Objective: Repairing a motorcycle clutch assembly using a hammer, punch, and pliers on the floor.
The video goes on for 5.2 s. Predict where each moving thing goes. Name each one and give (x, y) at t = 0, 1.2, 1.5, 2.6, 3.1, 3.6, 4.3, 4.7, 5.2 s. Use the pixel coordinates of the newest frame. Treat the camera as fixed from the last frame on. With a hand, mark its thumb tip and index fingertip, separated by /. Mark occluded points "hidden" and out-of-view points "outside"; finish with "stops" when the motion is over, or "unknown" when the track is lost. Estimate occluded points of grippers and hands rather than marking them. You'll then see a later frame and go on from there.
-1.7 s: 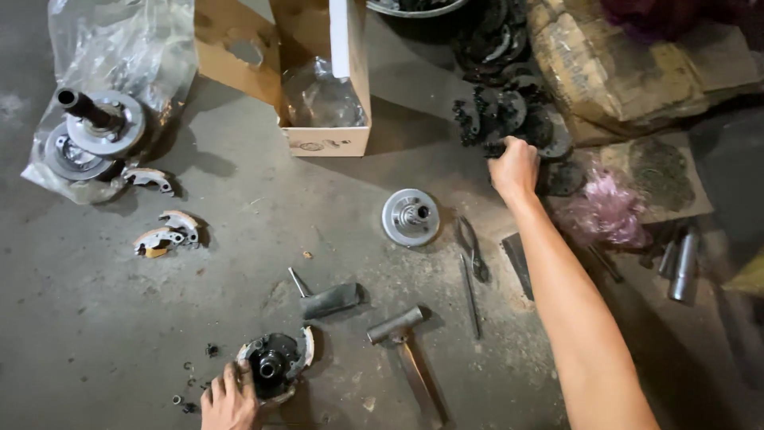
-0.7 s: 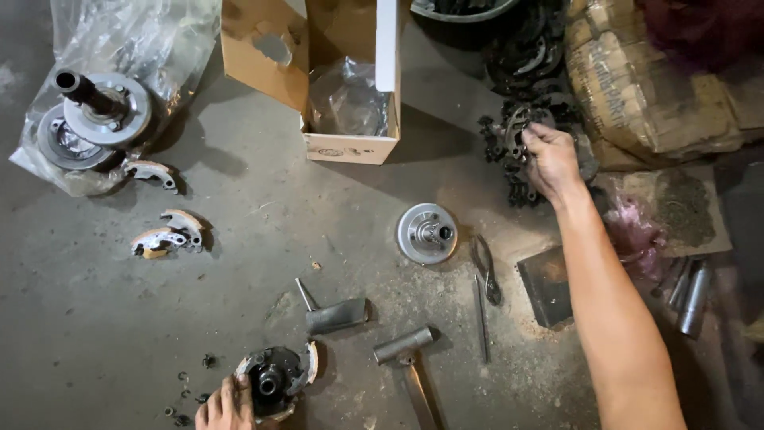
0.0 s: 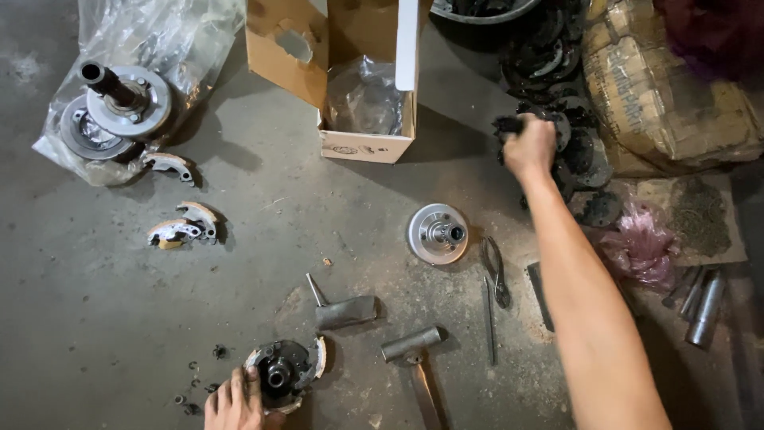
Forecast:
round three-shoe clutch assembly: (282, 371) (280, 376) (279, 375) (276, 379) (272, 378) (267, 377) outside outside (244, 426)
dark worn clutch shoe: (510, 128) (464, 161) (464, 161) (453, 150) hidden hidden hidden hidden hidden
worn clutch shoe with pale lining: hidden (500, 133) (514, 154) hidden hidden hidden hidden hidden hidden
left hand: (278, 409)/(250, 369) (276, 415)/(247, 374) (274, 408)/(248, 373) (275, 417)/(244, 375) (256, 409)/(237, 381) (274, 404)/(243, 370) outside/(173, 424) outside outside/(231, 391)
right hand: (510, 138)/(515, 122) (501, 146)/(508, 139) (518, 156)/(511, 144) (463, 158)/(462, 152) unknown

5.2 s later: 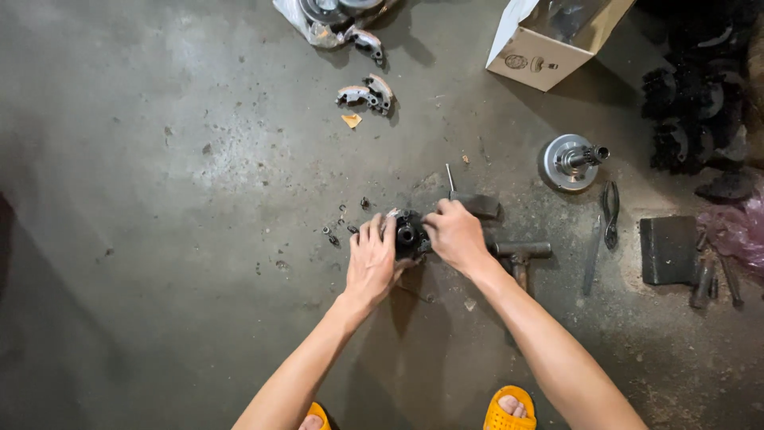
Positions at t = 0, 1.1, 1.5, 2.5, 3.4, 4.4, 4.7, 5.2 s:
round three-shoe clutch assembly: (408, 235) (410, 233) (406, 231) (386, 231) (375, 237) (401, 226) (412, 230) (399, 225)
metal pliers: (610, 215) (610, 215) (610, 215) (610, 215) (610, 215) (610, 215) (610, 215) (621, 197)
left hand: (409, 261)/(391, 218) (410, 276)/(387, 216) (409, 266)/(388, 216) (314, 227)/(315, 220) (358, 211)/(358, 206) (324, 222)/(327, 220) (328, 227)/(328, 218) (313, 232)/(312, 223)
right hand: (425, 226)/(430, 226) (443, 222)/(440, 210) (427, 219)/(419, 214) (385, 214)/(380, 210) (354, 219)/(356, 204) (384, 248)/(387, 245) (405, 251)/(401, 241) (622, 218)/(635, 220)

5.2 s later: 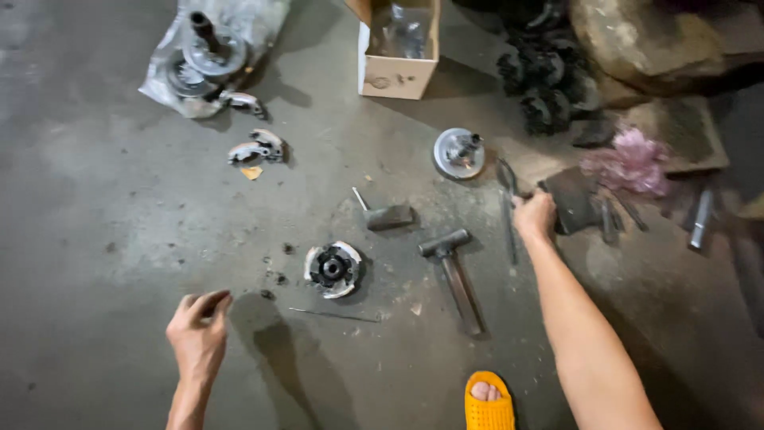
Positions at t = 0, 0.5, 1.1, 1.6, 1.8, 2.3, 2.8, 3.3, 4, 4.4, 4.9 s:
metal pliers: (510, 183) (481, 196) (461, 216) (381, 195) (312, 265) (301, 273) (305, 276) (320, 266) (343, 276) (352, 291) (347, 292)
small retaining clip: (227, 294) (270, 272) (252, 291) (270, 263) (268, 263) (273, 271) (281, 272) (296, 280) hidden hidden hidden
left hand: (227, 302)/(225, 293) (271, 281)/(275, 273) (249, 300)/(248, 294) (268, 269)/(267, 264) (267, 269)/(264, 263) (275, 275)/(273, 274) (281, 275)/(279, 277) (299, 280)/(300, 279) (295, 279)/(297, 281) (296, 283)/(305, 278) (309, 280)/(301, 280)
right hand: (517, 200)/(528, 198) (492, 199)/(515, 186) (469, 217)/(462, 204) (368, 201)/(367, 203) (317, 263)/(314, 279) (297, 288)/(316, 300) (301, 283)/(321, 305) (303, 279)/(309, 282) (332, 275)/(345, 292) (348, 289)/(348, 296) (344, 290)/(343, 296)

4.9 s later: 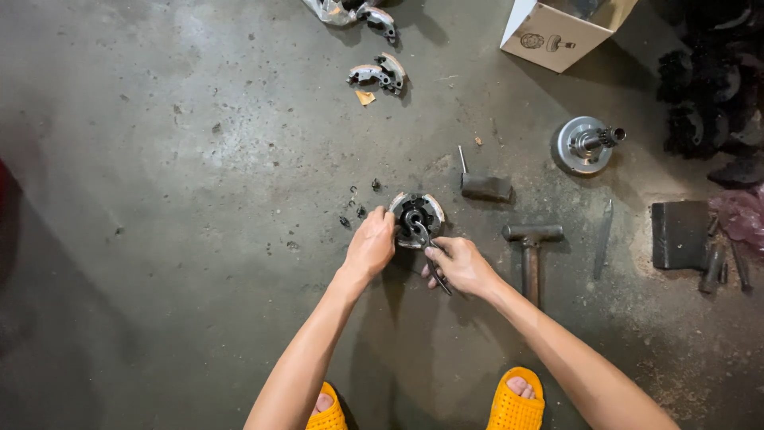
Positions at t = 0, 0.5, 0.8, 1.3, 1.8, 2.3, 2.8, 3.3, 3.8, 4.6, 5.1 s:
metal pliers: (431, 253) (428, 249) (424, 256) (421, 254) (418, 255) (421, 254) (422, 251) (421, 250) (418, 248) (411, 235) (445, 208)
left hand: (396, 229)/(387, 226) (396, 228)/(389, 226) (397, 243)/(398, 233) (398, 243)/(400, 232) (397, 241)/(401, 232) (399, 244)/(400, 234) (400, 243)/(401, 234) (401, 243)/(401, 234) (397, 242)/(400, 233) (396, 237)/(392, 234) (343, 183)/(347, 186)
right hand: (433, 250)/(427, 256) (428, 245)/(424, 251) (426, 243)/(425, 248) (421, 237)/(423, 251) (419, 243)/(421, 251) (423, 242)/(424, 250) (423, 241)/(424, 253) (421, 242)/(422, 255) (422, 243)/(419, 257) (415, 248)/(420, 249) (433, 220)/(431, 225)

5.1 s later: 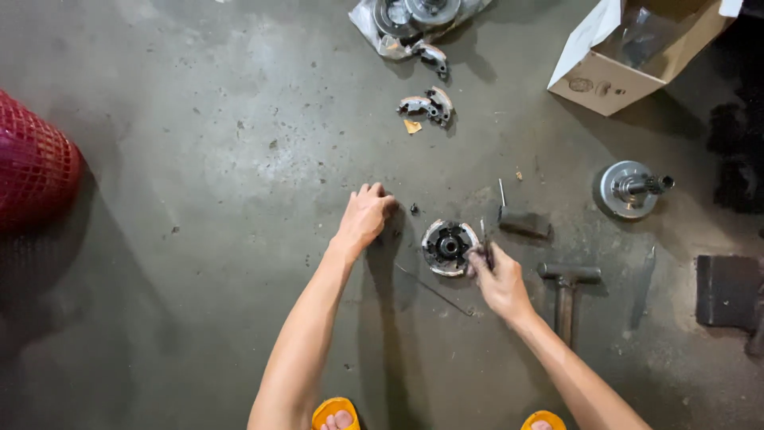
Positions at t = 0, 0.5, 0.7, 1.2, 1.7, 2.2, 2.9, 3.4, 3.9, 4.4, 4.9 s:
metal pliers: (487, 246) (457, 239) (464, 247) (462, 252) (453, 251) (455, 256) (478, 273) (483, 227) (488, 245) (464, 261) (457, 283)
small retaining clip: hidden hidden hidden (401, 213) (438, 230) (447, 243) (441, 244) hidden hidden hidden (439, 257)
left hand: (389, 211)/(392, 214) (388, 208)/(392, 202) (384, 203)/(394, 201) (401, 218)/(400, 212) (433, 235)/(433, 228) (443, 245)/(443, 244) (438, 246)/(441, 246) (440, 282)/(436, 280) (433, 251)/(429, 249) (436, 257)/(432, 256) (433, 265)/(437, 257)
right hand: (474, 257)/(471, 261) (452, 243)/(447, 263) (461, 251)/(454, 270) (459, 260)/(455, 277) (450, 258)/(454, 285) (451, 262)/(459, 290) (474, 271)/(468, 289) (478, 241)/(484, 252) (484, 257)/(484, 272) (462, 271)/(462, 290) (463, 271)/(458, 281)

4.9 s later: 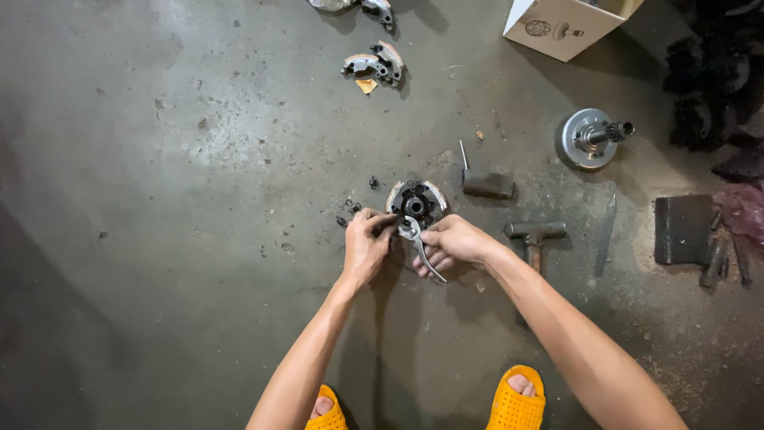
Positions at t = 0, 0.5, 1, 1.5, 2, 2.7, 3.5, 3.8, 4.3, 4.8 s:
metal pliers: (421, 246) (423, 242) (421, 238) (421, 237) (417, 233) (409, 226) (440, 194) (412, 205) (398, 223) (401, 226)
small retaining clip: hidden hidden hidden hidden hidden hidden hidden (340, 181) (384, 209) (393, 218)
left hand: (395, 231)/(398, 222) (393, 232)/(398, 221) (395, 231)/(397, 222) (395, 231)/(398, 223) (398, 231)/(394, 220) (397, 228)/(390, 225) (335, 191)/(340, 188) (343, 188)/(341, 181) (384, 214)/(381, 209) (389, 220)/(388, 219)
right hand: (426, 233)/(423, 243) (423, 228)/(423, 241) (422, 226)/(423, 238) (422, 228)/(423, 244) (421, 230)/(424, 247) (417, 232)/(419, 241) (426, 201)/(419, 207) (410, 215)/(406, 229) (397, 228)/(405, 255) (406, 229)/(411, 266)

